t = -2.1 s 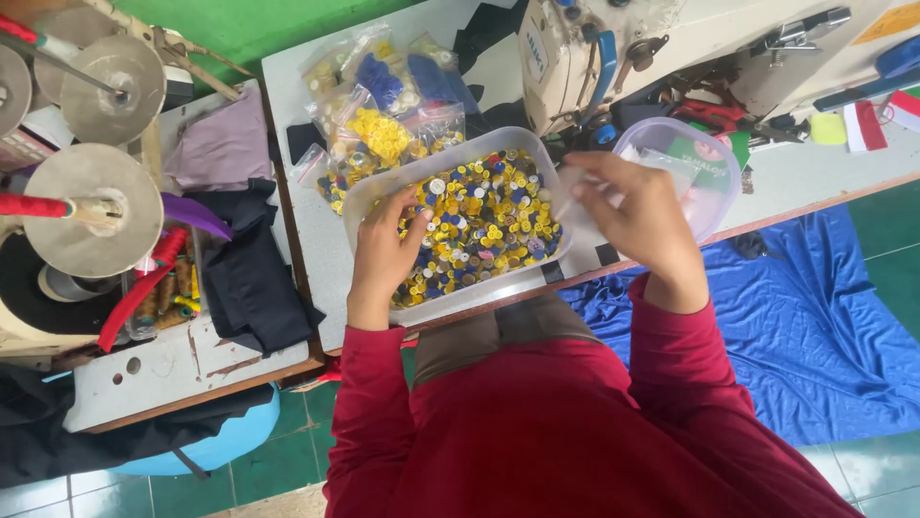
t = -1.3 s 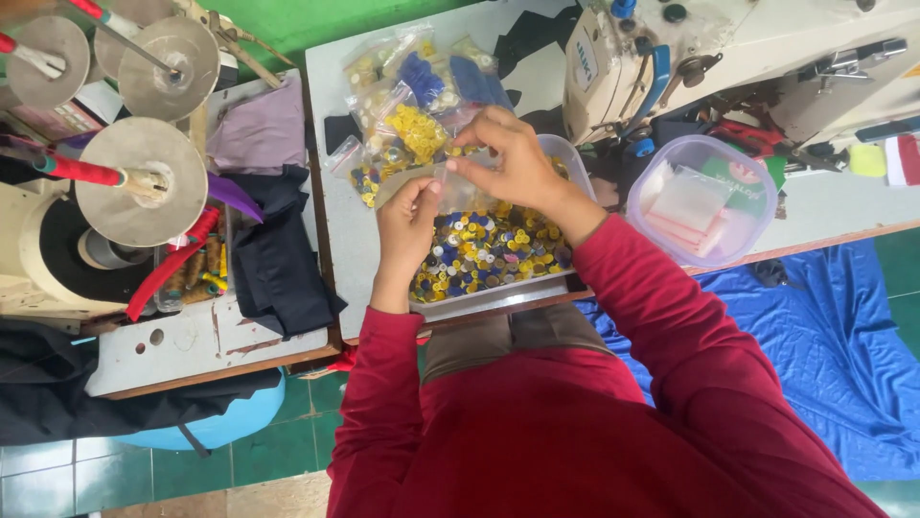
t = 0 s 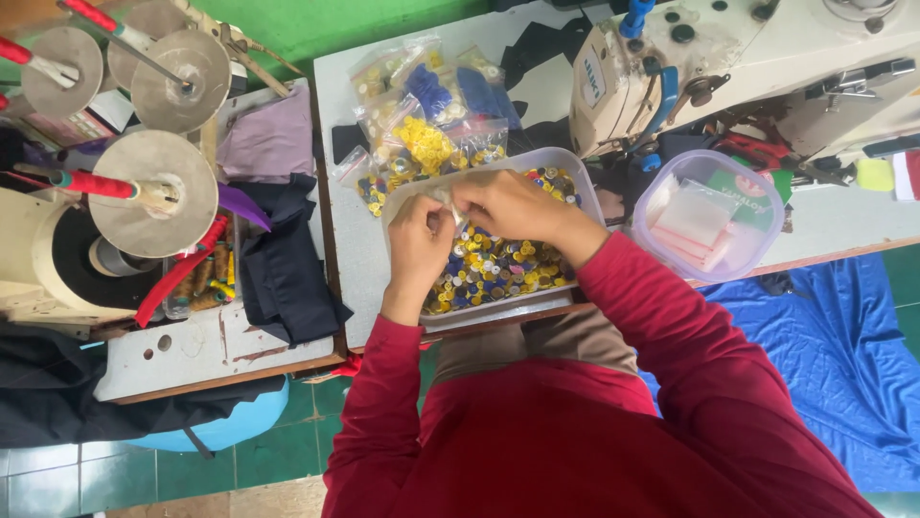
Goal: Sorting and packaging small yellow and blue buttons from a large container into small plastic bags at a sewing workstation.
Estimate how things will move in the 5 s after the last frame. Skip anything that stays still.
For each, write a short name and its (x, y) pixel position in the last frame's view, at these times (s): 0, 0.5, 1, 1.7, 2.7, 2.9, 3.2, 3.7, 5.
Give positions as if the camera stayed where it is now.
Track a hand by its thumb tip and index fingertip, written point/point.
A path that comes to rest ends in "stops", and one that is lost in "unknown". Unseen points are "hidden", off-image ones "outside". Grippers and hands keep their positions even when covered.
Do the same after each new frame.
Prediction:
small clear zip bag: (451, 207) (453, 214) (446, 219) (421, 201) (419, 202) (435, 204) (442, 208) (412, 203) (434, 206)
left hand: (445, 208)/(441, 216) (478, 226)/(447, 173) (468, 217)/(457, 204) (446, 198)/(418, 168) (447, 201)/(412, 168) (459, 208)/(428, 174) (471, 217)/(443, 186) (440, 198)/(400, 170) (456, 210)/(427, 179)
right hand: (475, 208)/(467, 210) (460, 235)/(455, 233) (461, 228)/(456, 225) (481, 228)/(476, 227) (471, 204)/(468, 204) (457, 178)/(458, 168) (444, 194)/(437, 189) (472, 224)/(467, 224) (463, 201)/(457, 203)

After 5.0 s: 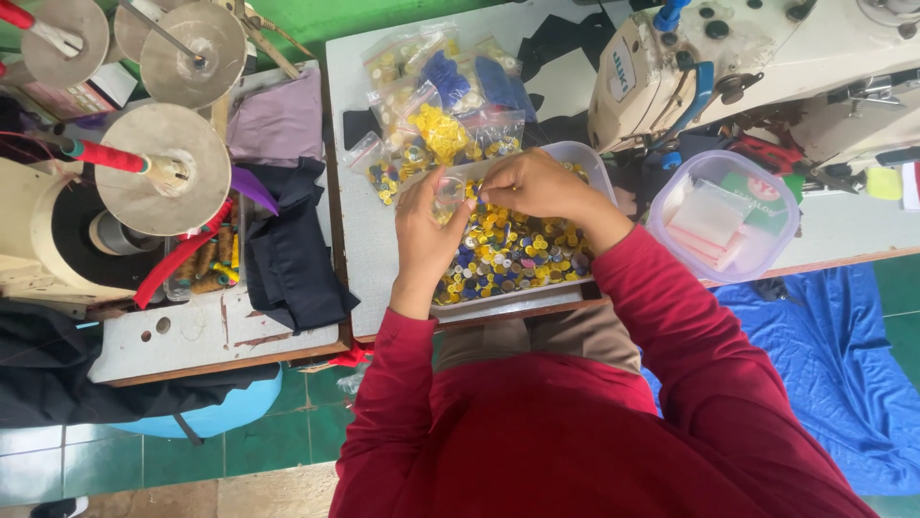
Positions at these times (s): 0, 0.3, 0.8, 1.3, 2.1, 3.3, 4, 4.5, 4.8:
left hand: (472, 202)/(444, 168) (481, 211)/(457, 177) (472, 200)/(443, 166) (473, 201)/(444, 165) (473, 201)/(446, 167) (465, 197)/(435, 163) (471, 197)/(441, 163) (476, 206)/(451, 171) (487, 216)/(464, 178)
right hand: (480, 193)/(473, 194) (464, 185)/(450, 188) (492, 207)/(503, 199) (504, 205)/(499, 209) (529, 191)/(527, 195) (511, 184)/(502, 185) (527, 181)/(524, 183) (514, 176)/(508, 176) (488, 182)/(477, 179)

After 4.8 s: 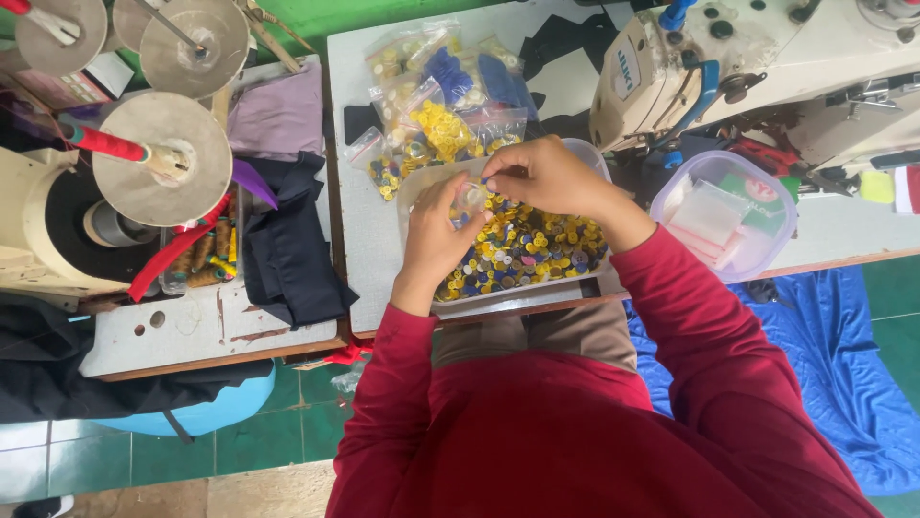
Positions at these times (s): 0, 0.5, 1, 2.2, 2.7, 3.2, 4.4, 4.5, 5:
small clear zip bag: (467, 201) (452, 194) (440, 189) (440, 190) (445, 190) (447, 189) (448, 191) (455, 194) (465, 204)
left hand: (489, 214)/(467, 176) (474, 199)/(448, 164) (464, 190)/(430, 156) (465, 190)/(431, 157) (468, 191)/(436, 158) (468, 192)/(438, 159) (470, 194)/(442, 160) (476, 200)/(449, 165) (498, 210)/(471, 174)
right hand: (492, 179)/(481, 176) (549, 218)/(558, 190) (480, 226)/(477, 189) (506, 201)/(498, 196) (517, 199)/(503, 194) (521, 207)/(517, 207) (498, 207)/(492, 208) (501, 191)/(496, 189) (473, 192)/(457, 189)

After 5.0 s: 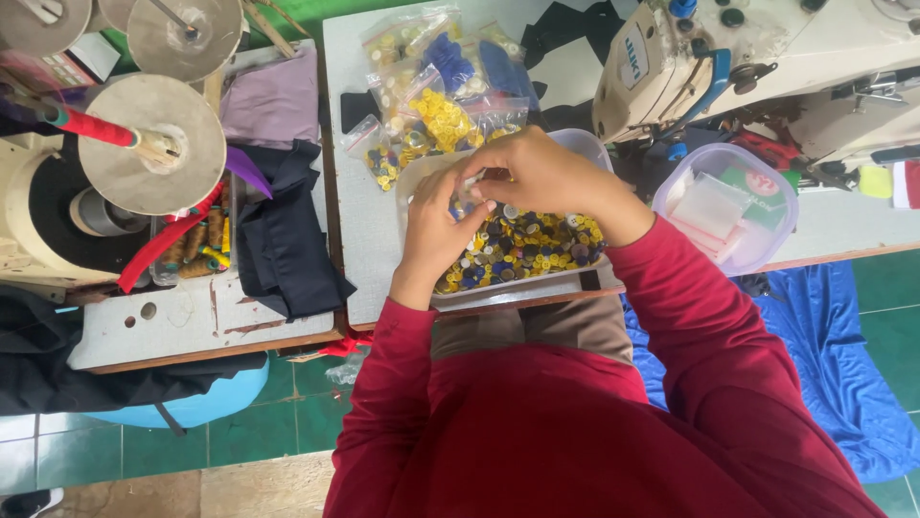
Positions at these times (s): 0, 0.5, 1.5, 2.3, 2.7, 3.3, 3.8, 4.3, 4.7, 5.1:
small clear zip bag: (466, 197) (447, 181) (448, 182) (453, 183) (452, 183) (453, 182) (457, 183) (477, 198) stops
small blue button: hidden hidden hidden hidden hidden hidden (498, 199) (500, 184) (482, 188) hidden
left hand: (499, 203)/(473, 166) (470, 185)/(439, 149) (472, 187)/(441, 151) (475, 190)/(447, 153) (475, 190)/(445, 150) (475, 188)/(446, 150) (478, 192)/(450, 151) (495, 212)/(476, 167) stops
right hand: (475, 185)/(459, 181) (539, 221)/(546, 217) (497, 208)/(498, 203) (514, 210)/(506, 215) (510, 218)/(507, 215) (499, 236)/(490, 242) (502, 196)/(496, 200) (508, 183)/(501, 182) (492, 182)/(478, 179) (492, 182)/(481, 181)

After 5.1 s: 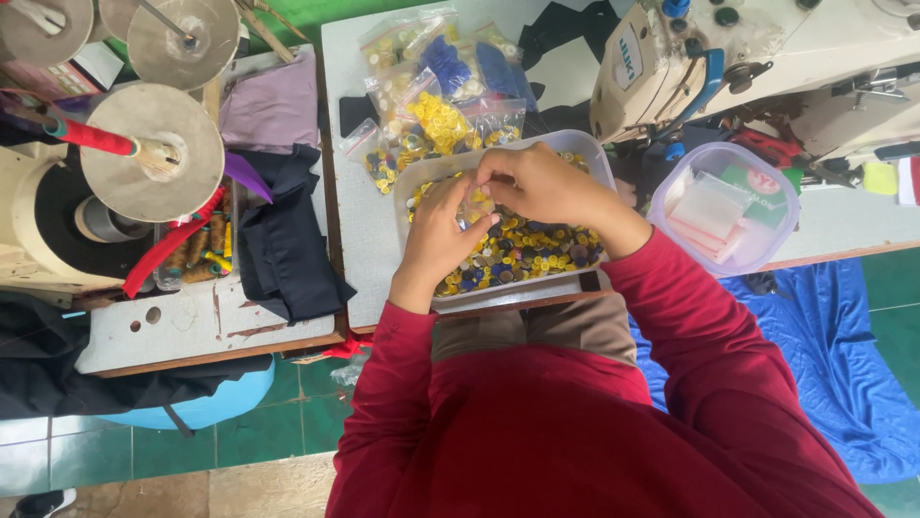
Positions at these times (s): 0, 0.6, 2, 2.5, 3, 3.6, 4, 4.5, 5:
small clear zip bag: (474, 207) (460, 191) (463, 192) (464, 192) (463, 193) (463, 192) (464, 191) (469, 203) (454, 186)
left hand: (496, 218)/(479, 176) (481, 200)/(456, 160) (485, 201)/(460, 161) (485, 202)/(461, 160) (484, 202)/(461, 159) (485, 202)/(462, 160) (485, 202)/(461, 160) (498, 209)/(477, 173) (477, 190)/(449, 153)
right hand: (491, 185)/(480, 184) (547, 227)/(525, 228) (537, 211)/(536, 206) (532, 214)/(528, 212) (539, 215)/(543, 208) (552, 177)/(543, 175) (549, 185)/(549, 184) (478, 191)/(464, 195) (522, 261)/(510, 259)

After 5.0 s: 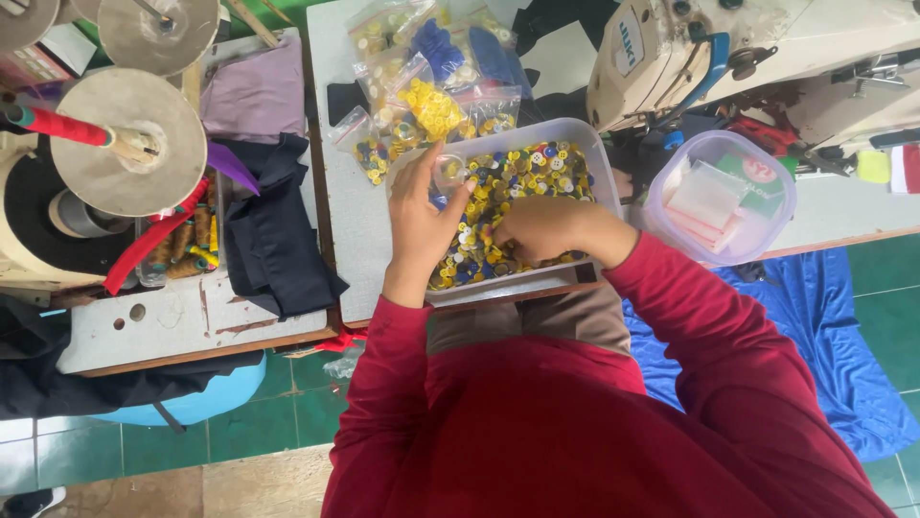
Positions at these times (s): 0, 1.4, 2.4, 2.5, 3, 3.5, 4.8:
small blue button: hidden hidden hidden hidden (481, 167) (500, 163) hidden
left hand: (471, 181)/(442, 143) (459, 176)/(418, 137) (463, 178)/(426, 138) (464, 180)/(427, 138) (484, 197)/(456, 144) (481, 195)/(454, 145) (478, 188)/(448, 143)
right hand: (517, 253)/(504, 250) (496, 212)/(484, 215) (497, 213)/(484, 217) (498, 214)/(489, 216) (484, 167)/(480, 161) (505, 163)/(500, 154) (524, 169)/(520, 171)

